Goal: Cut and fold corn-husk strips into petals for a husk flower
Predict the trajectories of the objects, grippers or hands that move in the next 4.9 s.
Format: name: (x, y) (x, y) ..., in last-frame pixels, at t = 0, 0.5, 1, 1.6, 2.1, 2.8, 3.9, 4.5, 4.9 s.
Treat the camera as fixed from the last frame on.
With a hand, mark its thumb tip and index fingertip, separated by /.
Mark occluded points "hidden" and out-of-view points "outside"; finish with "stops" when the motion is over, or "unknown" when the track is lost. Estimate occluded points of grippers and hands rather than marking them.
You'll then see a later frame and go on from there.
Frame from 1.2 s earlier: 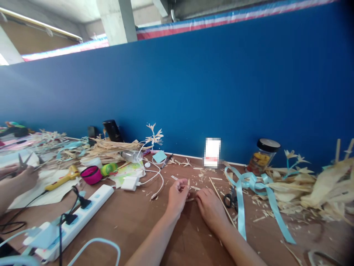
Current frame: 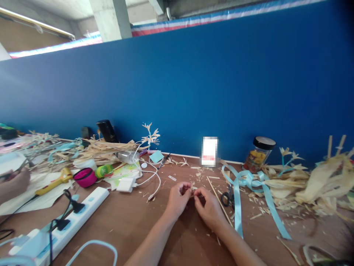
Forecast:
pointed corn-husk petal: (191, 188) (195, 189) (195, 188) (198, 189) (197, 188) stops
pointed corn-husk petal: (192, 194) (197, 192) (197, 194) (199, 191) (198, 190) stops
left hand: (193, 189)/(193, 186) (196, 190)/(195, 188) (198, 191)/(196, 187) (200, 192)/(198, 187) (199, 192)/(196, 186) (200, 192)/(199, 195) (200, 193)/(198, 194) (198, 190)/(197, 191) (191, 189)/(192, 188)
right hand: (198, 197)/(195, 197) (199, 193)/(199, 195) (200, 190)/(200, 190) (201, 189)/(201, 188) (203, 187)/(200, 187) (201, 188)/(200, 191) (202, 189)/(200, 190) (202, 189)/(200, 188) (200, 190)/(200, 193)

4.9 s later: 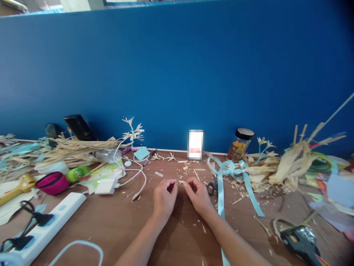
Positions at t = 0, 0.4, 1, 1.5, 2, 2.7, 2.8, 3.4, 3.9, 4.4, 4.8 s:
left hand: (177, 184)/(179, 182) (179, 187)/(183, 184) (182, 185)/(188, 182) (185, 185)/(184, 185) (184, 186)/(185, 184) (184, 185)/(185, 185) (185, 186)/(185, 186) (185, 187)/(185, 188) stops

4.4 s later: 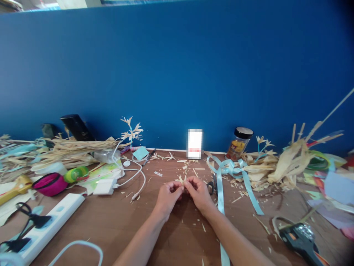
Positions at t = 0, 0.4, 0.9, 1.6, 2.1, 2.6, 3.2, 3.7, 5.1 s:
pointed corn-husk petal: (181, 179) (181, 179) (180, 179) (177, 180) (184, 183) (192, 187) stops
pointed corn-husk petal: (185, 179) (185, 179) (183, 178) (180, 177) (194, 200) stops
left hand: (185, 187)/(184, 188) (185, 186)/(185, 189) (183, 185)/(183, 187) (181, 184)/(182, 185) (188, 191)/(190, 187) (195, 196)/(196, 196) (195, 199)/(192, 198) (195, 198)/(195, 197) (164, 177)/(167, 187)
right hand: (186, 182)/(186, 185) (185, 182)/(185, 185) (186, 183)/(185, 183) (187, 181)/(186, 181) (192, 187)/(193, 189) (197, 195)/(198, 200) (196, 197)/(197, 202) (196, 196)/(198, 200) (210, 186)/(209, 183)

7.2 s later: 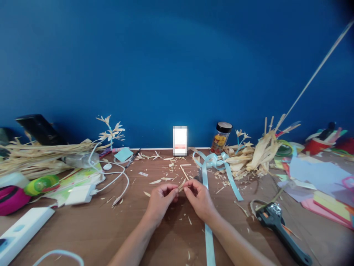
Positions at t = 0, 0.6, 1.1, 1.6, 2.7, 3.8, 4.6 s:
left hand: (179, 189)/(179, 188) (179, 188)/(178, 188) (180, 190)/(180, 190) (182, 191)/(180, 193) stops

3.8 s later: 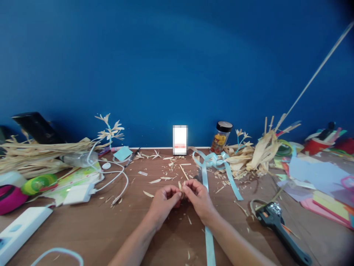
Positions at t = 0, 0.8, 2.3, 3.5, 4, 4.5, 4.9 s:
left hand: (183, 192)/(181, 195) (182, 193)/(180, 195) (182, 192)/(180, 194) (182, 191)/(179, 183) (184, 192)/(182, 187) (182, 192)/(181, 190) (182, 192)/(182, 191)

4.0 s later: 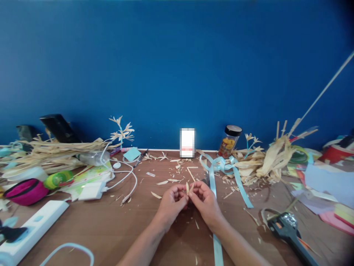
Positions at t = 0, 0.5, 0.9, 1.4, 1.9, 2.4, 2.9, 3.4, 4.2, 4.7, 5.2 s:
pointed corn-husk petal: (188, 189) (188, 187) (189, 187) (189, 188) (189, 188) (190, 187) (195, 193) (193, 194) (196, 198) stops
black hot glue gun: (287, 231) (287, 231) (287, 231) (287, 231) (287, 231) (287, 231) (287, 231) (287, 231) (287, 231) (287, 231) (331, 235)
left hand: (192, 195)/(189, 190) (190, 195)/(189, 193) (190, 195)/(190, 194) (189, 195)/(189, 196) (190, 195)/(190, 198) (188, 194)/(188, 197) (194, 199)/(190, 202) (193, 198)/(190, 200) (189, 193)/(186, 192) stops
right hand: (190, 191)/(191, 188) (191, 192)/(192, 187) (191, 192)/(191, 188) (190, 192)/(192, 186) (191, 191)/(193, 185) (203, 185)/(200, 182) (200, 195)/(197, 197) (198, 194)/(197, 198) (215, 211)/(208, 201) (303, 255)/(305, 243) (334, 259)/(330, 238)

